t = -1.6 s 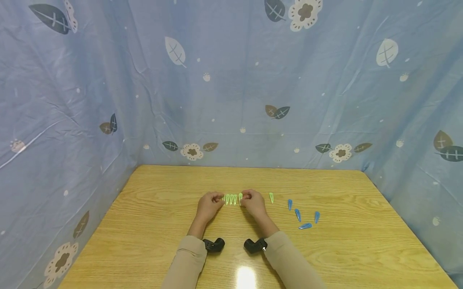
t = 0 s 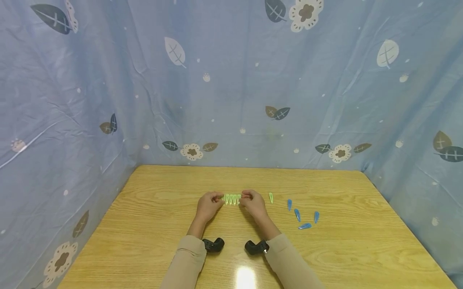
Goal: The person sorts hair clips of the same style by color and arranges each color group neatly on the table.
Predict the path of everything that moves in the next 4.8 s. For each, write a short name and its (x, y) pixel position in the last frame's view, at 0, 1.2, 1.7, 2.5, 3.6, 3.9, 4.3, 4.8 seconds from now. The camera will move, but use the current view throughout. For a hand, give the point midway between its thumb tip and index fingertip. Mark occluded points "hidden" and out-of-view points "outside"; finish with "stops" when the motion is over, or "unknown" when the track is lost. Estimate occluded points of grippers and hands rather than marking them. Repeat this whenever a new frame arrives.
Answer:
light green snap hair clip: (271, 197) (271, 197) (271, 197) (271, 196) (265, 196) (258, 197) (249, 199) (244, 199)
right hand: (242, 197) (269, 195) (275, 195) (275, 195) (267, 194) (261, 197) (251, 198) (246, 199)

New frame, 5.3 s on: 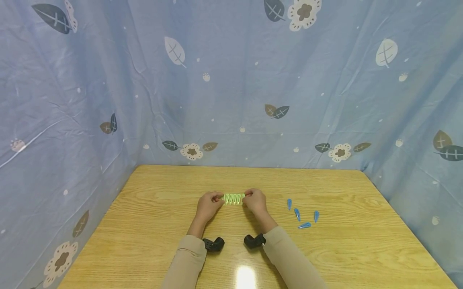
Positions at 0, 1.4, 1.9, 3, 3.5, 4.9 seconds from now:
left hand: (225, 200) (224, 196) (227, 192) (291, 203) (291, 204) (284, 200)
right hand: (245, 199) (255, 197) (281, 199) (325, 214) (322, 216) (318, 214)

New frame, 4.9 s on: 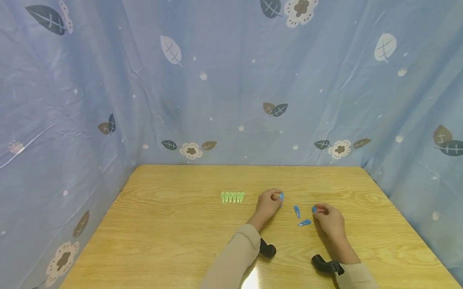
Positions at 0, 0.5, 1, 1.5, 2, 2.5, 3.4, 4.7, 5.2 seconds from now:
blue snap hair clip: (281, 197) (260, 198) (232, 205) (222, 207) stops
blue snap hair clip: (315, 210) (314, 210) (314, 210) (314, 211) (314, 210) (314, 210) (276, 208) (228, 209) (226, 209)
left hand: (284, 198) (263, 199) (234, 205) (223, 207) stops
right hand: (318, 212) (318, 212) (318, 212) (318, 212) (317, 212) (318, 212) (279, 207) (229, 208) (227, 208)

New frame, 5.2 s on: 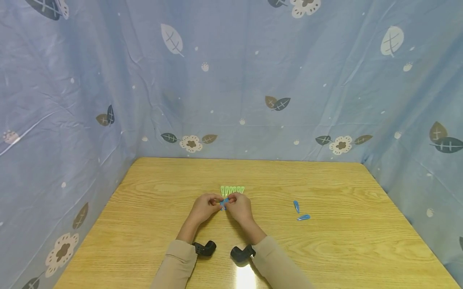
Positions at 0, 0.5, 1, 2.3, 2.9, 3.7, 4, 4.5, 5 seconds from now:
blue snap hair clip: (304, 218) (304, 218) (304, 218) (304, 218) (299, 216) (306, 214) (303, 210) (290, 208) (263, 206)
right hand: (227, 203) (228, 202) (246, 202) (310, 218) (306, 217) (309, 215) (306, 211) (292, 206) (266, 205)

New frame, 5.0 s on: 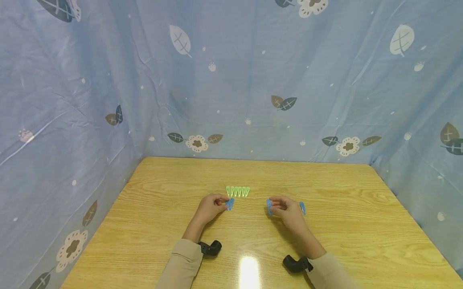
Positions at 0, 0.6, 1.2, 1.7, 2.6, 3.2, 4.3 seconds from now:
blue snap hair clip: (269, 206) (245, 204) (238, 203) stops
right hand: (271, 205) (246, 203) (239, 203) (237, 204) (237, 203) (249, 202) (306, 200)

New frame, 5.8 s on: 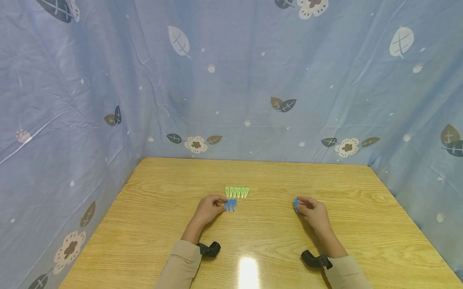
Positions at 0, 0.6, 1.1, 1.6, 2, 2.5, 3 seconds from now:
blue snap hair clip: (297, 205) (276, 205) (254, 206) (241, 205) stops
right hand: (300, 203) (278, 205) (256, 205) (243, 204) (241, 205) (241, 205) (247, 201)

